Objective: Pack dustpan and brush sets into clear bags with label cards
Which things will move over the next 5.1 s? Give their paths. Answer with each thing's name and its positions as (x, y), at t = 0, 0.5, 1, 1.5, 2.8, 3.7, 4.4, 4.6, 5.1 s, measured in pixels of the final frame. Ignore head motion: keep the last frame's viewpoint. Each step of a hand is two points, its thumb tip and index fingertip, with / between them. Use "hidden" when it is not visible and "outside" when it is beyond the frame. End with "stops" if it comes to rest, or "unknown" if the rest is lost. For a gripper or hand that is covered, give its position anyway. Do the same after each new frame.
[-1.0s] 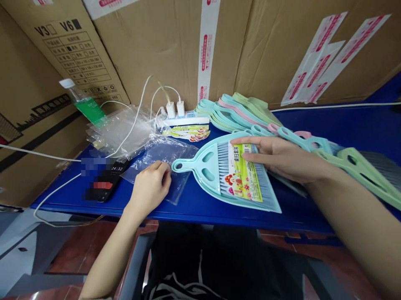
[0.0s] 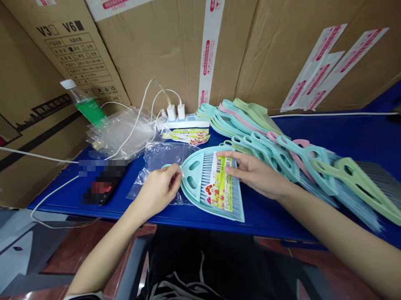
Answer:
light blue dustpan and brush set with label card: (207, 179) (210, 176) (207, 175) (206, 175) (198, 178) (189, 178) (197, 179) (197, 180) (193, 179)
clear plastic bag: (164, 169) (169, 168) (168, 167) (180, 172) (190, 182) (193, 184) (203, 186) stops
left hand: (178, 175)/(178, 183) (184, 176)/(183, 183) (186, 171)/(183, 180) (191, 171)/(190, 175) (159, 160)/(159, 166) (152, 162)/(164, 162) (168, 175)/(180, 169) (168, 175)/(178, 168) (165, 174)/(173, 169)
right hand: (217, 168)/(210, 155) (220, 161)/(209, 152) (219, 163)/(211, 152) (220, 164)/(212, 152) (219, 168)/(214, 151) (218, 170)/(214, 160) (215, 176)/(224, 176) (218, 183)/(223, 175) (222, 185)/(225, 174)

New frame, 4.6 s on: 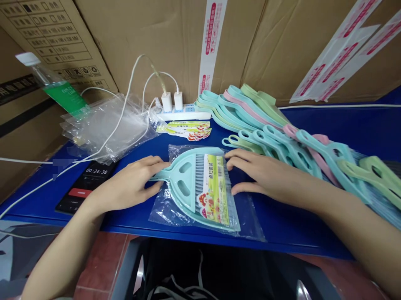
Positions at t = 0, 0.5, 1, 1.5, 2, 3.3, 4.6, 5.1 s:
light blue dustpan and brush set with label card: (197, 183) (192, 182) (193, 183) (193, 184) (194, 184) (196, 180) (203, 169) (203, 169)
clear plastic bag: (206, 193) (205, 192) (205, 191) (205, 193) (205, 193) (206, 203) (206, 183) (206, 182)
left hand: (162, 179)/(174, 169) (158, 178)/(168, 169) (162, 179)/(181, 168) (162, 176)/(179, 173) (163, 177)/(179, 174) (174, 172)/(181, 164) (187, 197)/(193, 187) (187, 194)/(197, 194)
right hand: (223, 188)/(228, 177) (226, 189)/(230, 176) (228, 188)/(222, 166) (233, 165)/(216, 163) (232, 167)/(217, 170) (239, 179)/(242, 185) (241, 194)/(251, 195) (228, 198)/(241, 197)

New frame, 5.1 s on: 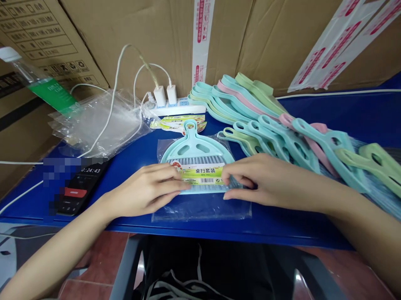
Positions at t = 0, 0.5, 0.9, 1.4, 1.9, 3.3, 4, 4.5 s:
left hand: (179, 190)/(190, 189) (178, 192)/(185, 195) (176, 194)/(175, 199) (172, 190)/(176, 194) (169, 190)/(178, 194) (179, 194)/(182, 190) (185, 193)/(186, 188) (184, 188)/(190, 187)
right hand: (222, 193)/(235, 191) (226, 177)/(236, 185) (233, 175)/(238, 175) (237, 186)/(246, 183) (241, 184)/(251, 190) (242, 203)/(222, 196) (220, 182)/(226, 192) (219, 176)/(230, 189)

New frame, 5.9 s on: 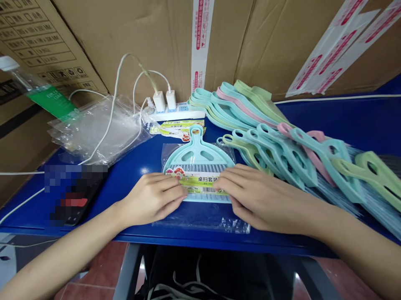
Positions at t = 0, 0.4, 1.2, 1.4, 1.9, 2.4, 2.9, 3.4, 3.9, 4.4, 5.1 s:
clear plastic bag: (200, 185) (199, 185) (200, 185) (200, 184) (200, 184) (199, 183) (200, 183) (201, 182) (202, 173) (200, 171) (200, 169)
left hand: (185, 195)/(183, 197) (185, 195)/(183, 198) (177, 201)/(175, 204) (176, 200)/(173, 204) (175, 199)/(169, 203) (162, 194)/(164, 205) (163, 193)/(164, 203) (153, 193)/(164, 203) (154, 193)/(157, 204) (171, 195)/(166, 203) (172, 187)/(160, 201)
right hand: (231, 194)/(216, 197) (223, 189)/(224, 198) (228, 193)/(232, 208) (228, 196)/(235, 210) (226, 195)/(233, 210) (229, 190)/(235, 205) (231, 193)/(235, 205) (253, 205)/(231, 201) (251, 192)/(244, 202) (240, 193)/(238, 202) (237, 177)/(223, 171)

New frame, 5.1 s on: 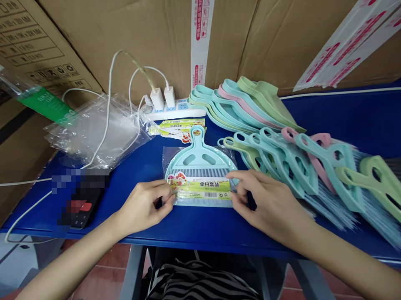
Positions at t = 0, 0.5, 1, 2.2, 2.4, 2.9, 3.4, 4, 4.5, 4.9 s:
left hand: (172, 195)/(161, 209) (170, 189)/(165, 186) (166, 190)/(183, 190) (163, 194)/(181, 195) (164, 195)/(181, 195) (172, 198)/(189, 192) (175, 192)/(179, 189) (175, 198)/(187, 193) (171, 194)/(193, 190) (173, 194)/(189, 191)
right hand: (237, 186)/(223, 180) (237, 183)/(226, 190) (234, 189)/(218, 196) (213, 196)/(204, 197) (213, 197)/(204, 197) (210, 199)/(192, 192) (210, 198)/(194, 193) (208, 200)/(198, 200) (208, 199)/(194, 196) (210, 197)/(200, 197)

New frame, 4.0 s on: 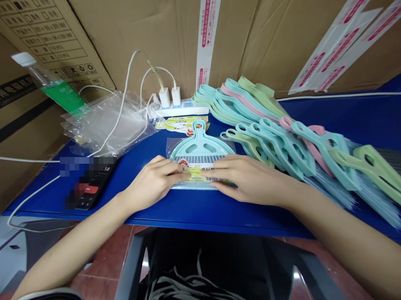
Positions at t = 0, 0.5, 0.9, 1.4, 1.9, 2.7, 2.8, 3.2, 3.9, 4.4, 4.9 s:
left hand: (181, 177)/(191, 177) (177, 175)/(197, 174) (179, 175)/(193, 175) (171, 172)/(185, 176) (168, 169)/(181, 176) (164, 168)/(174, 174) (164, 167)/(172, 175) (172, 173)/(171, 177) (184, 190)/(193, 185) (178, 179)/(181, 182) (172, 175)/(171, 182)
right hand: (211, 182)/(202, 184) (211, 181)/(198, 180) (214, 178)/(204, 181) (222, 180)/(217, 184) (232, 177)/(226, 182) (238, 175)/(233, 184) (237, 175)/(234, 183) (233, 172)/(243, 181) (210, 180)/(202, 176) (228, 175)/(229, 182) (230, 166)/(251, 182)

